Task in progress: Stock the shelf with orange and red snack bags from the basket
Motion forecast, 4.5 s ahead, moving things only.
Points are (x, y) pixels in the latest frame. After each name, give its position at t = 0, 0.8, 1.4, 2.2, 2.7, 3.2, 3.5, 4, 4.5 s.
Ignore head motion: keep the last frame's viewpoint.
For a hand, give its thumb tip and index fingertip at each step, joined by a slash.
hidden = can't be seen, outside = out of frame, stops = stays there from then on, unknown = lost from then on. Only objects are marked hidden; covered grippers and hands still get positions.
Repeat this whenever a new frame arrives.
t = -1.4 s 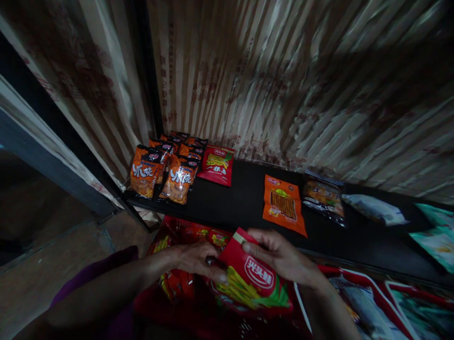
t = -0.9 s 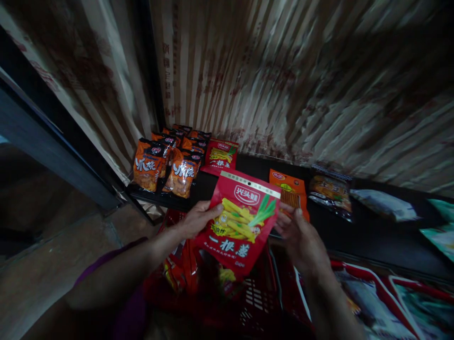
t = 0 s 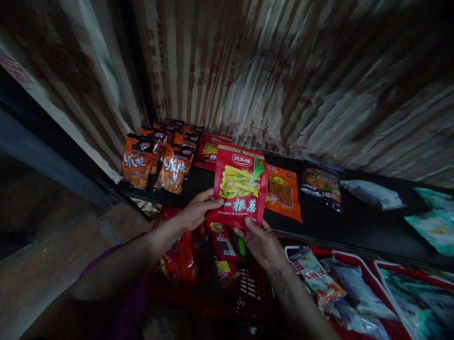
red snack bag with yellow sticks picture: (239, 187) (241, 182) (242, 189) (232, 197) (232, 217) (230, 212) (230, 200) (250, 189) (244, 192)
left hand: (227, 202)/(230, 193) (222, 199)/(216, 198) (222, 204)/(216, 203) (215, 190)/(216, 188) (221, 201)/(222, 199) (218, 194)/(219, 192) (216, 185)/(216, 183) (233, 211)/(231, 201) (228, 207)/(228, 201)
right hand: (245, 218)/(247, 212) (244, 214)/(246, 207) (261, 208)/(255, 203) (251, 212)/(245, 204) (264, 201)/(258, 197) (250, 211)/(245, 204) (243, 225)/(237, 217) (257, 211)/(254, 207) (250, 215)/(250, 207)

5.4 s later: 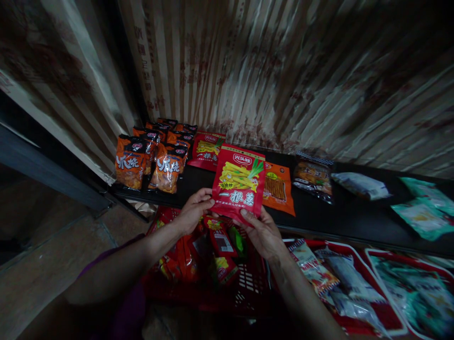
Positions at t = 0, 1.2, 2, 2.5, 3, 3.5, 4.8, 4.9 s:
red snack bag with yellow sticks picture: (239, 183) (227, 187) (223, 187) (225, 185) (223, 180) (214, 190) (220, 188) (220, 190)
left hand: (219, 201)/(217, 196) (216, 209)/(225, 205) (215, 208)/(223, 203) (211, 200)/(217, 197) (209, 192)/(213, 189) (190, 171)/(197, 170) (214, 192)/(218, 190) (213, 189)/(217, 190)

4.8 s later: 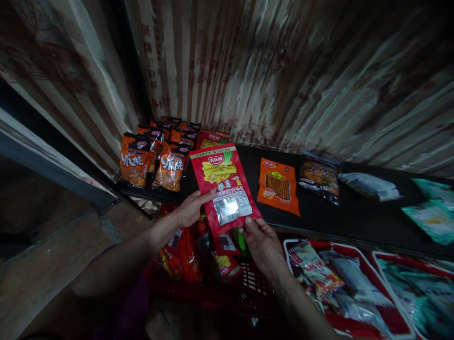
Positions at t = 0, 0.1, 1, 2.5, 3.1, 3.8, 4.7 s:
red snack bag with yellow sticks picture: (224, 187) (224, 189) (228, 190) (243, 181) (242, 179) (231, 184) (219, 157)
left hand: (218, 190)/(221, 189) (217, 188)/(221, 189) (221, 201)/(233, 193) (225, 206)/(223, 193) (219, 202)/(215, 193) (212, 196)/(208, 197) (201, 182)/(202, 172)
right hand: (247, 219)/(251, 220) (245, 219)/(248, 217) (216, 247)/(237, 204) (251, 207)/(252, 201) (246, 206)/(249, 201) (240, 207)/(242, 204) (223, 170)/(225, 169)

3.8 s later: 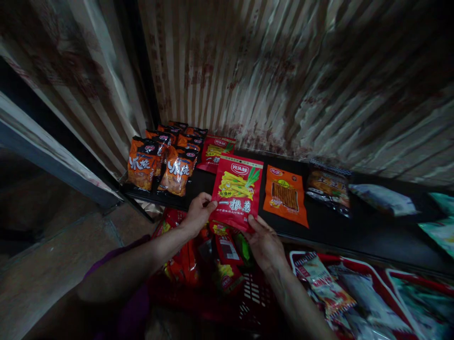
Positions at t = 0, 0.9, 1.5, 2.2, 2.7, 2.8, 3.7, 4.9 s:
red snack bag with yellow sticks picture: (236, 191) (222, 161) (215, 162) (216, 162) (215, 162) (215, 162) (216, 160) (214, 165)
left hand: (218, 203)/(214, 203) (207, 188)/(208, 177) (205, 187)/(206, 178) (207, 188)/(207, 175) (204, 192)/(205, 178) stops
right hand: (247, 215)/(248, 213) (230, 177)/(231, 175) (225, 174)/(224, 174) (225, 178)/(230, 169) (225, 179)/(229, 171) (225, 179)/(229, 172) (222, 180)/(227, 171) (225, 277)/(219, 256)

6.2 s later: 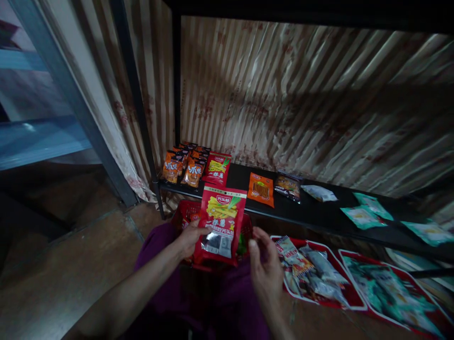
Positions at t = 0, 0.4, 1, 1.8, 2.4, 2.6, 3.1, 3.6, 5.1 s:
red snack bag with yellow sticks picture: (220, 225) (237, 236) (223, 243) (222, 231) (219, 209) (221, 209) (221, 203) (224, 206) (233, 227)
left hand: (215, 230)/(214, 223) (228, 237)/(227, 228) (214, 201)/(218, 208) (213, 211)/(213, 217) (208, 196)/(206, 199) (209, 200)/(208, 202) (209, 206)/(212, 211) (210, 207)/(213, 212) (210, 223)/(210, 218)
right hand: (249, 242)/(252, 229) (255, 211)/(253, 214) (245, 213)/(239, 216) (242, 207)/(239, 211) (234, 224)/(230, 224) (235, 222)/(231, 222) (236, 227)/(232, 228) (245, 229)/(238, 229) (241, 228)/(234, 227)

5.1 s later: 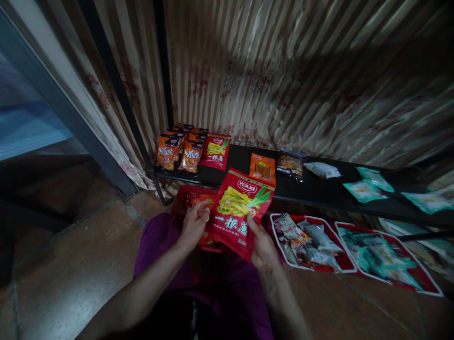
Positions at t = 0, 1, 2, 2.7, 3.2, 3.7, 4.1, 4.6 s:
red snack bag with yellow sticks picture: (238, 212) (220, 182) (226, 192) (226, 194) (218, 195) (216, 198) (218, 201) (220, 206)
left hand: (213, 210)/(212, 204) (209, 192)/(206, 191) (213, 188)/(207, 191) (211, 186)/(208, 184) (199, 181)/(198, 181) (198, 182)/(197, 182) (204, 187)/(205, 184) (210, 188)/(208, 186)
right hand: (246, 213)/(238, 211) (246, 211)/(239, 213) (224, 223)/(230, 221) (224, 230)/(229, 226) (235, 227)/(240, 226) (238, 227)/(242, 230) (240, 232)/(243, 235) (244, 230)/(242, 225)

